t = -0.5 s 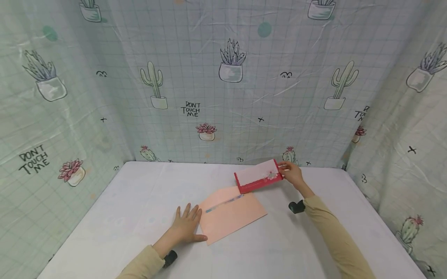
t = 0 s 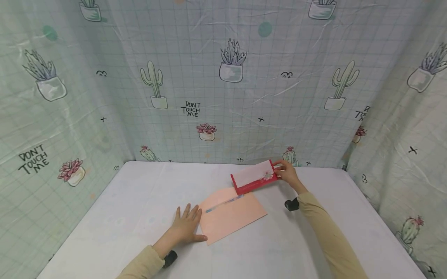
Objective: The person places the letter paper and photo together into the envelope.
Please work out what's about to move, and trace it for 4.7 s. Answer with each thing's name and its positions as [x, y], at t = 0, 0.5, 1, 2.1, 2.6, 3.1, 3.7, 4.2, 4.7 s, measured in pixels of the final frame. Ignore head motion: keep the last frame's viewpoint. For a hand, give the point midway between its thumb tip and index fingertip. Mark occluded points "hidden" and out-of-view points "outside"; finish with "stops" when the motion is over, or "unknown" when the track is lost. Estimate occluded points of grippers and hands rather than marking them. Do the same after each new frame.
red-bordered letter paper with photo: [254, 177] [256, 177] [257, 176] [248, 181] [243, 183] [237, 187] [232, 192] [227, 196] [226, 197]
right hand: [273, 168] [274, 166] [275, 166] [266, 170] [260, 172] [253, 172] [247, 177] [241, 180] [238, 181]

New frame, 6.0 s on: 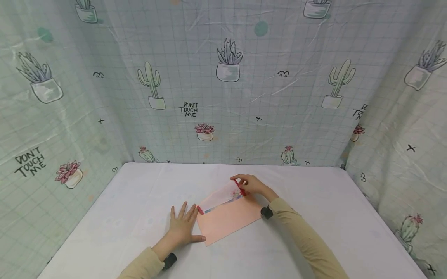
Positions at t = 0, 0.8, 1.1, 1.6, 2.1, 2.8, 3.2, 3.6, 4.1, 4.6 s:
right hand: [234, 184] [238, 188] [238, 190] [236, 192] [229, 199] [217, 203] [214, 205] [214, 207] [216, 211] [216, 211]

